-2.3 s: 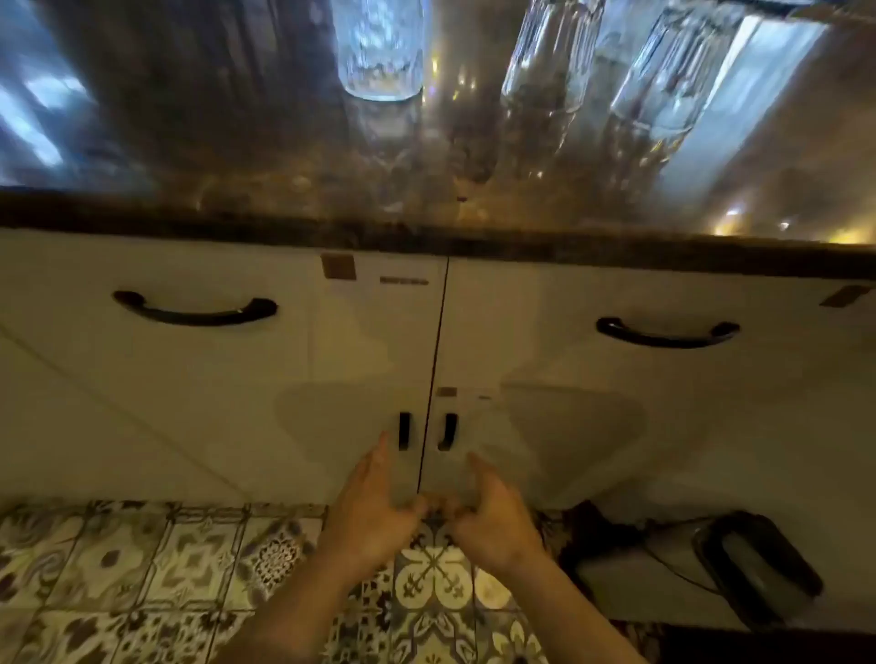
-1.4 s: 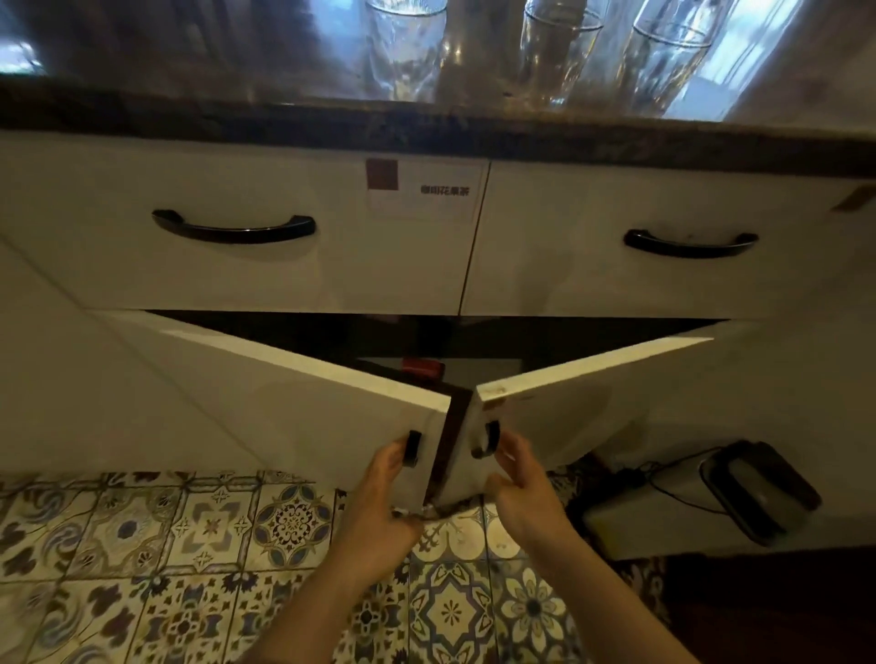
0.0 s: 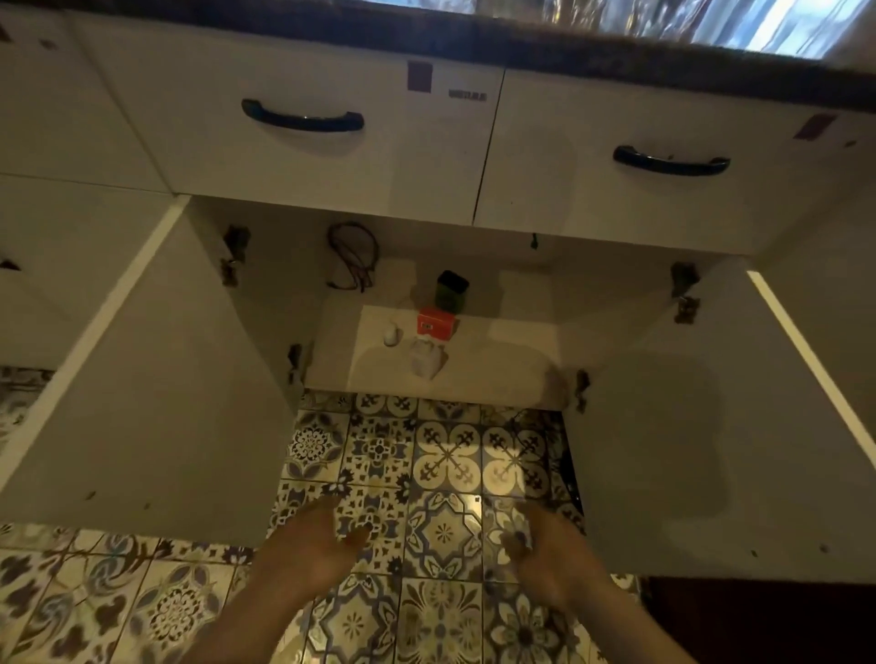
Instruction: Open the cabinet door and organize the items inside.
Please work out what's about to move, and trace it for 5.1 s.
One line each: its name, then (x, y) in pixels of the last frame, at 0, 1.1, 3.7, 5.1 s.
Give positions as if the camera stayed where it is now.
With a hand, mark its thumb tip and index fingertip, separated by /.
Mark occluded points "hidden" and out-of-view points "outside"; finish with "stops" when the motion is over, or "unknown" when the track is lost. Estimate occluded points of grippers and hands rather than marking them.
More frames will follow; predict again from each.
small white bottle: (391, 334) (391, 334) (340, 306) (342, 305)
white pump bottle: (426, 357) (426, 357) (378, 331) (332, 317)
left hand: (369, 516)/(338, 485) (448, 391)/(419, 338) (352, 325)/(338, 312) (386, 367)/(385, 373)
right hand: (495, 526)/(507, 495) (508, 400)/(527, 354) (375, 344)/(371, 326) (363, 311)/(369, 301)

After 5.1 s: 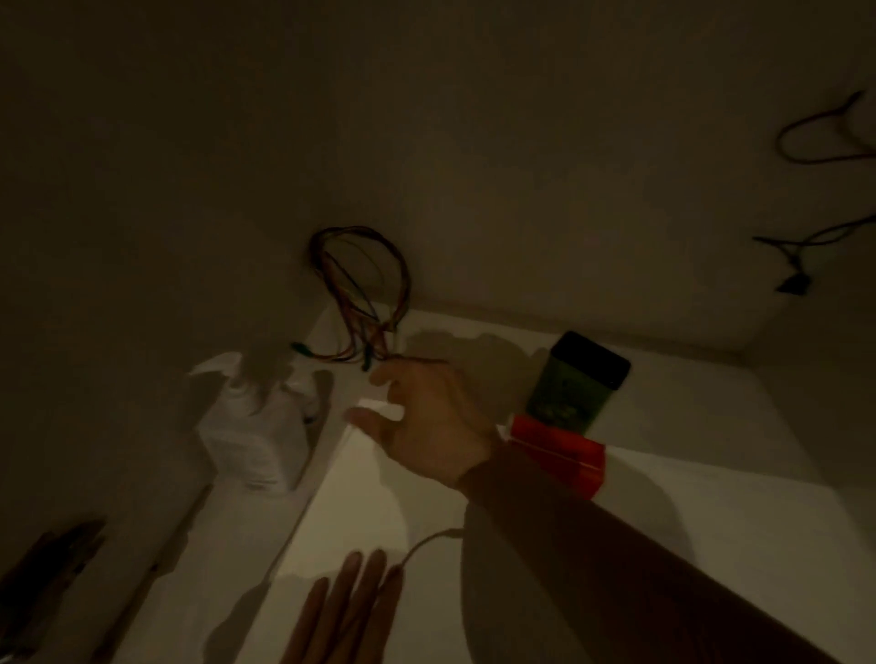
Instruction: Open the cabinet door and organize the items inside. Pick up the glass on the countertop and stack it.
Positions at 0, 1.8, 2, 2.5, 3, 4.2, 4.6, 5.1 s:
red box: (561, 455) (259, 530) (257, 514) (246, 491) stops
green tin with black lid: (576, 385) (394, 587) (326, 629) (224, 601) (173, 578) stops
left hand: (399, 609)/(394, 614) (257, 507)/(270, 479) (229, 519)/(257, 456) (201, 482)/(243, 429) (207, 429)/(239, 380) (540, 544)/(511, 446) (605, 575)/(548, 467) unknown
right hand: (349, 413)/(374, 385) (415, 638)/(401, 531) outside/(329, 567) (226, 646)/(232, 533) (174, 613)/(208, 488) (628, 542)/(659, 488) (649, 547)/(665, 498) unknown

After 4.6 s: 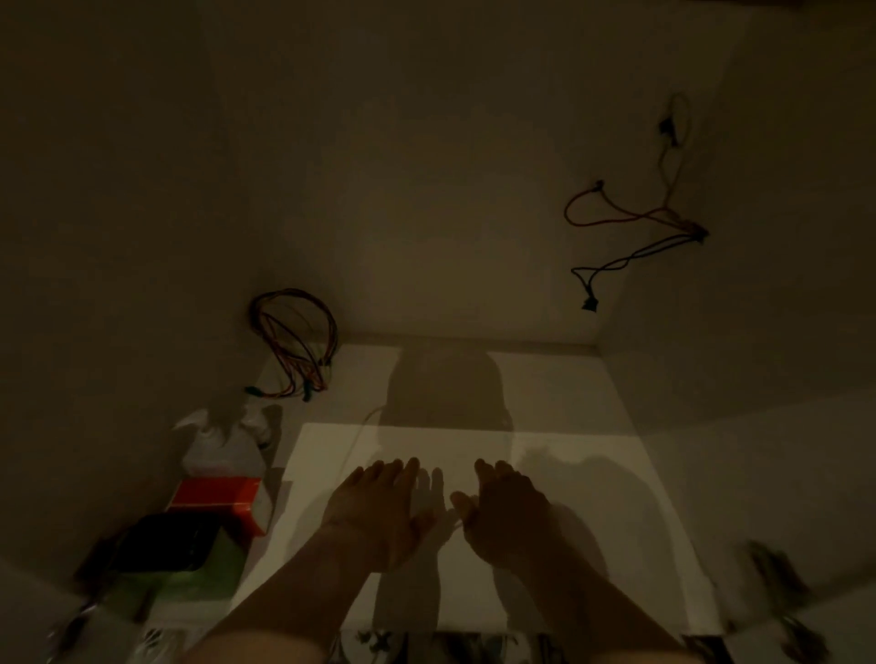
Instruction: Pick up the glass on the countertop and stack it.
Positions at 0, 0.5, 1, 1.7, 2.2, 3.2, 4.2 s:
right hand: (457, 488)/(481, 460) outside/(666, 651) unknown

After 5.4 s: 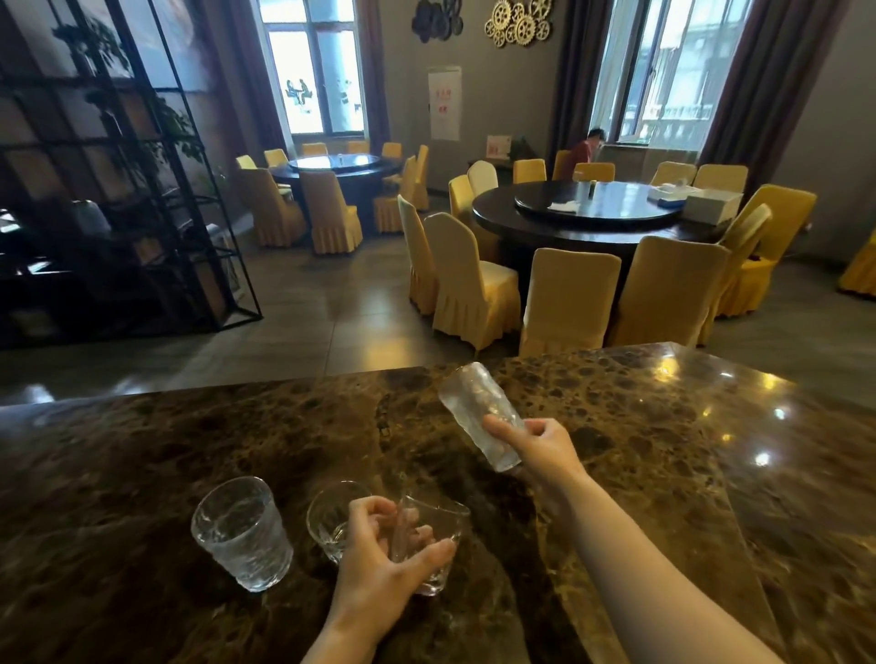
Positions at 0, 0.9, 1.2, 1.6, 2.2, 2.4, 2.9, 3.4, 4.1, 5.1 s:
tall textured glass: (244, 534) (244, 534) (244, 534) (244, 534) (244, 534) (244, 534) (244, 534) (244, 534) (246, 537) (290, 468)
short clear faceted glass: (335, 519) (335, 519) (335, 519) (335, 519) (335, 519) (351, 532) (347, 528) (351, 535) (344, 548) (344, 548)
short clear faceted glass: (428, 545) (453, 511) (451, 511) (451, 516) (436, 527) (439, 526) (372, 627) outside (338, 662) (338, 662)
tall textured glass: (482, 416) (543, 484) (540, 485) (535, 484) (535, 484) (535, 484) (535, 484) (535, 484) (535, 484) (518, 553)
left hand: (460, 561)/(403, 503) (488, 536)/(433, 478) (484, 536)/(431, 479) (481, 547)/(408, 471) (364, 536)/(379, 443) (352, 540)/(376, 471) (364, 546)/(381, 474) (367, 549)/(386, 478) (260, 550)/(281, 436) (298, 487)/(302, 415)
right hand: (480, 422)/(511, 425) (510, 520)/(541, 461) (505, 525)/(535, 460) (548, 533)/(561, 464) (433, 539)/(417, 465) (449, 534)/(422, 474) (371, 656)/(348, 558) (318, 655)/(303, 591) (404, 563)/(411, 485) (509, 588)/(486, 484)

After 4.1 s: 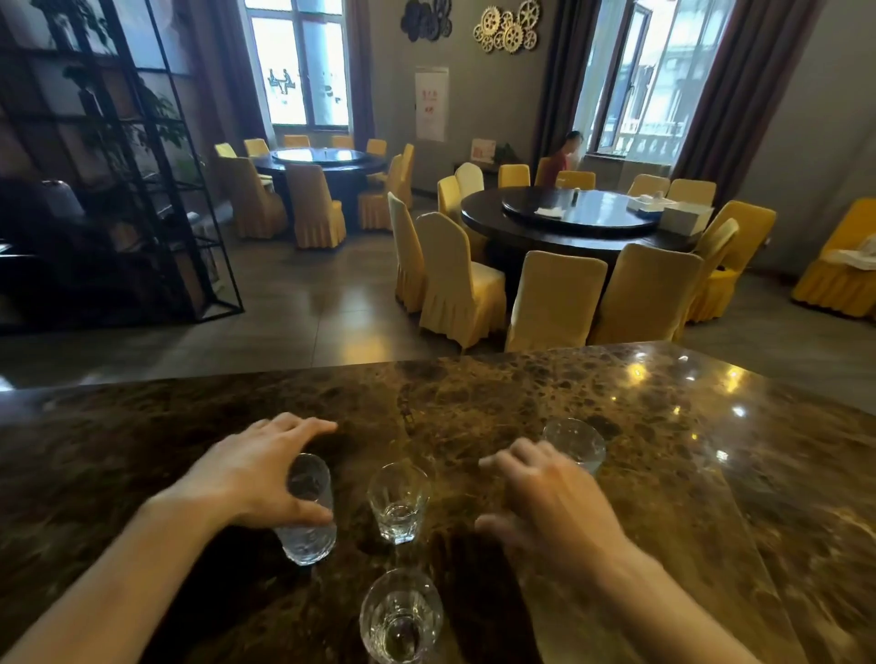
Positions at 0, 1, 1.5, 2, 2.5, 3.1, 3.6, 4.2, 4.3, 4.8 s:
tall textured glass: (305, 509) (340, 446) (482, 441) (490, 474) (490, 468) (489, 467) (489, 467) (491, 460) stops
tall textured glass: (572, 452) (569, 516) (535, 607) (515, 595) (506, 579) (508, 580) (508, 581) (510, 590) stops
left hand: (334, 517)/(341, 414) (359, 461)/(355, 396) (502, 454)/(502, 388) (515, 486)/(513, 418) (515, 481)/(505, 417) (517, 480)/(501, 416) (513, 481)/(499, 418) (466, 436)/(445, 389) (423, 443)/(404, 401) (460, 654)/(398, 515)
right hand: (471, 525)/(470, 458) (564, 545)/(537, 457) (530, 632)/(491, 531) (515, 630)/(482, 527) (506, 604)/(477, 503) (513, 605)/(473, 504) (517, 611)/(472, 513) (494, 593)/(478, 492) (490, 547)/(479, 481) (411, 505)/(372, 454)

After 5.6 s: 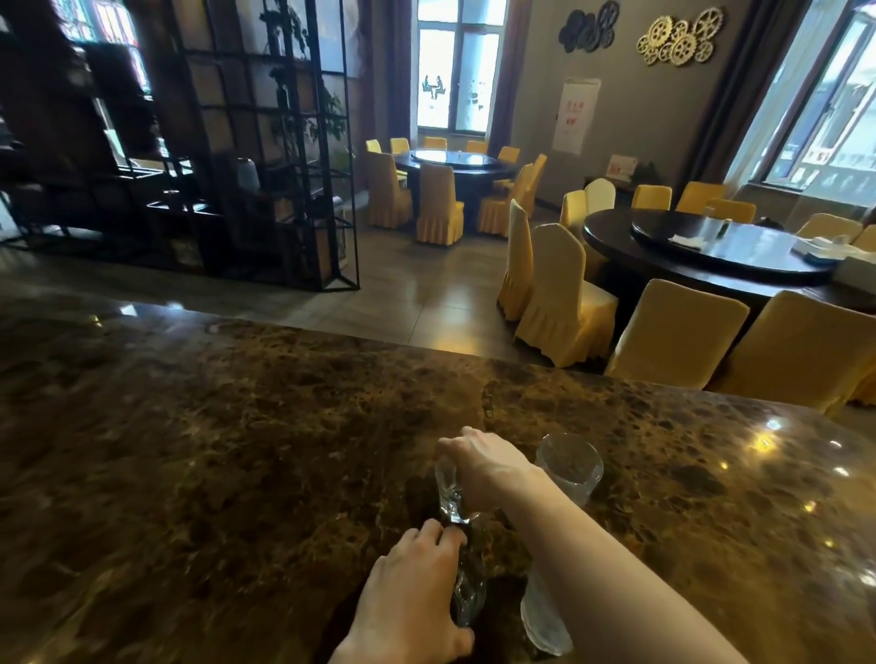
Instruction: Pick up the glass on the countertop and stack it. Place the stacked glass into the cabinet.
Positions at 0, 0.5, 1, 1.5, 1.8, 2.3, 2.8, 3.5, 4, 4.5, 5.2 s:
short clear faceted glass: (456, 489) (418, 509) outside outside outside outside outside outside outside outside outside
short clear faceted glass: (464, 582) (360, 567) outside outside outside outside outside outside stops
left hand: (477, 623)/(474, 524) (381, 621)/(380, 498) outside outside outside outside outside outside outside/(368, 655) outside outside
right hand: (463, 501)/(438, 443) (430, 516)/(412, 419) outside outside outside outside outside outside outside outside outside

